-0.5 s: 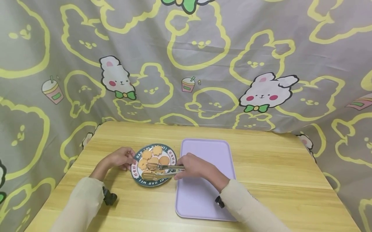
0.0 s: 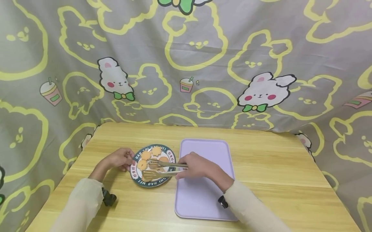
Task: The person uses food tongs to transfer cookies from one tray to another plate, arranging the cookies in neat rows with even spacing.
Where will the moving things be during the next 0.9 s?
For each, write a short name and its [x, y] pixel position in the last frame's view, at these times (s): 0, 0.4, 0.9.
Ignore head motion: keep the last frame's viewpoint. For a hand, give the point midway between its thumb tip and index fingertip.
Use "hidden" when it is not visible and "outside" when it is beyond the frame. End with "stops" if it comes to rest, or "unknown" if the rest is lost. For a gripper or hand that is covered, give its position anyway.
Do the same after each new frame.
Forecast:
metal food tongs: [165, 169] [202, 149] [253, 151]
right hand: [178, 175] [211, 159] [257, 163]

